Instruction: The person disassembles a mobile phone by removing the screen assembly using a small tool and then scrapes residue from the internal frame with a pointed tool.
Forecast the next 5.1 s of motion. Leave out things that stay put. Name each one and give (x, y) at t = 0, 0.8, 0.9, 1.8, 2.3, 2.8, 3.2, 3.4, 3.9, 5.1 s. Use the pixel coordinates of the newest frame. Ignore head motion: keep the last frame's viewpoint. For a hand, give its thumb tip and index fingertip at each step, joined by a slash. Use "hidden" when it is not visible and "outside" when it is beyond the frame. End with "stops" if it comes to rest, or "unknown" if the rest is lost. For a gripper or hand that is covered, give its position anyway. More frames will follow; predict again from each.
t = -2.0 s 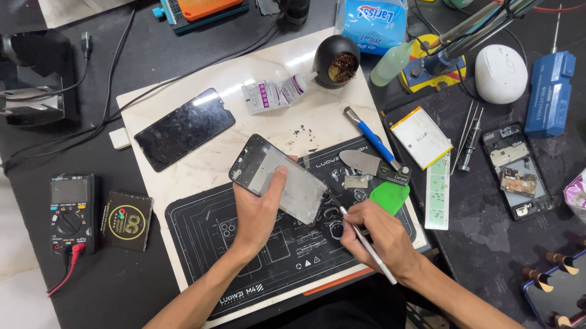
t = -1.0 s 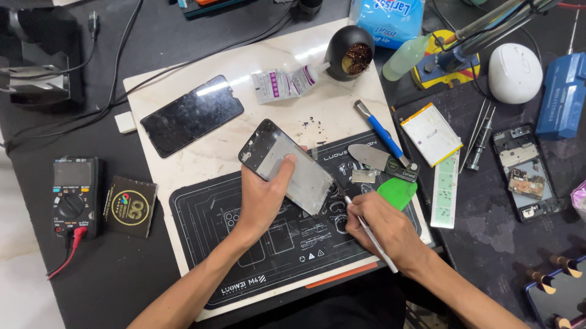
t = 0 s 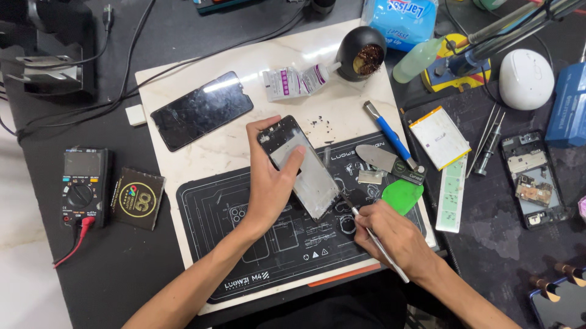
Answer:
silver craft knife: (377, 240) (373, 233) (376, 237) (366, 224) (366, 225) (369, 223) (366, 220) stops
right hand: (358, 227)/(362, 219) (354, 223)/(358, 212) (354, 222)/(358, 211) (350, 215)/(353, 205) (345, 210)/(350, 200) (349, 213)/(353, 203) (345, 208)/(349, 196) stops

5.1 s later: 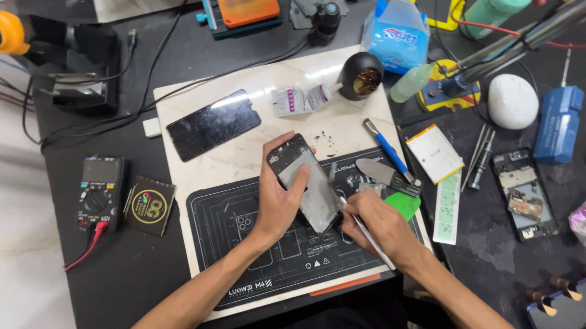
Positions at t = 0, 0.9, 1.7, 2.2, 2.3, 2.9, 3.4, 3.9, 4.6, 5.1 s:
phone frame with silver backplate: (306, 184) (321, 211) (324, 209) (322, 212) (324, 212) (324, 212) (324, 213) (323, 215) (323, 212) (319, 204)
silver craft knife: (364, 230) (379, 253) (382, 248) (381, 234) (393, 220) (404, 153) (378, 170) (354, 181) (405, 154) (401, 235)
small gray tape strip: (333, 170) (333, 170) (333, 170) (333, 170) (333, 170) (333, 170) (333, 170) (337, 182) (352, 174) (359, 170)
left hand: (304, 169)/(293, 136) (310, 176)/(309, 166) (314, 227)/(329, 215) (308, 230)/(328, 216) (308, 231)/(328, 216) (308, 229)/(329, 216) (310, 231)/(329, 219) (310, 230)/(330, 220) (304, 226)/(328, 219) (304, 218)/(325, 207)
right hand: (344, 220)/(349, 207) (358, 239)/(366, 231) (360, 238)/(365, 226) (359, 215)/(364, 209) (364, 200)/(366, 192) (376, 148)/(396, 147) (352, 173)/(373, 166) (335, 190)/(348, 181) (378, 143)/(388, 139) (394, 231)/(390, 216)

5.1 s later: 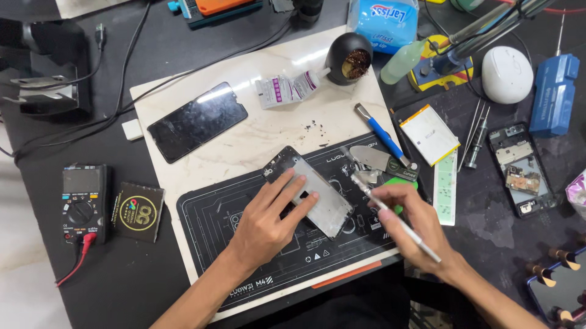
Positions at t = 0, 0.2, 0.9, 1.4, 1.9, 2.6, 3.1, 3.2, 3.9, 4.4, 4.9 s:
silver craft knife: (392, 216) (396, 245) (387, 246) (414, 279) (393, 254) (386, 247) (359, 218) (356, 218) (358, 218) (358, 215) (344, 204)
left hand: (293, 206)/(315, 194) (298, 208)/(315, 196) (301, 213)/(315, 199) (302, 213)/(316, 199) (301, 214)/(315, 198) (301, 212)/(315, 198) (301, 212)/(312, 196) (299, 212)/(311, 197) (295, 215)/(313, 198) (290, 217)/(314, 198) (295, 218)/(313, 199)
right hand: (384, 213)/(380, 198) (374, 235)/(376, 224) (370, 240)/(377, 233) (395, 266)/(412, 261) (371, 242)/(379, 234) (364, 235)/(373, 226) (336, 207)/(344, 200) (338, 207)/(344, 198) (337, 208)/(344, 201) (333, 207)/(341, 198) (324, 200)/(329, 192)

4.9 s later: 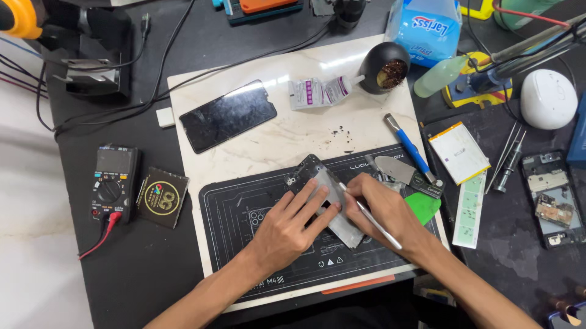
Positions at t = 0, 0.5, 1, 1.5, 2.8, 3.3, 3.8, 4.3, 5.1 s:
silver craft knife: (367, 213) (371, 216) (356, 197) (359, 199) (405, 238) (412, 262) (384, 247) (383, 243) (386, 240)
right hand: (347, 206)/(353, 199) (345, 200)/(353, 192) (337, 194)/(343, 185) (333, 188)/(340, 182) (386, 227)/(393, 218) (384, 246)/(395, 237) (362, 231)/(370, 220) stops

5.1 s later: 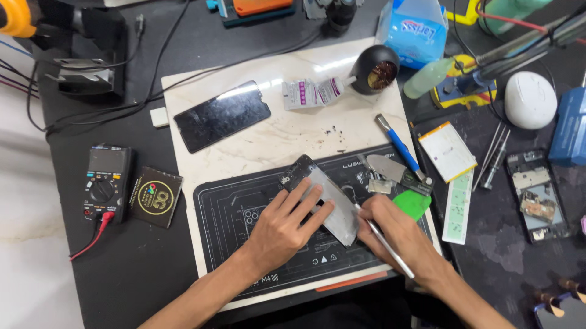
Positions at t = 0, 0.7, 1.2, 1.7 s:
silver craft knife: (380, 238) (373, 232) (365, 223) (366, 225)
right hand: (358, 228)/(365, 216) (351, 219)/(356, 210) (342, 212)/(349, 201) (340, 213)/(347, 202)

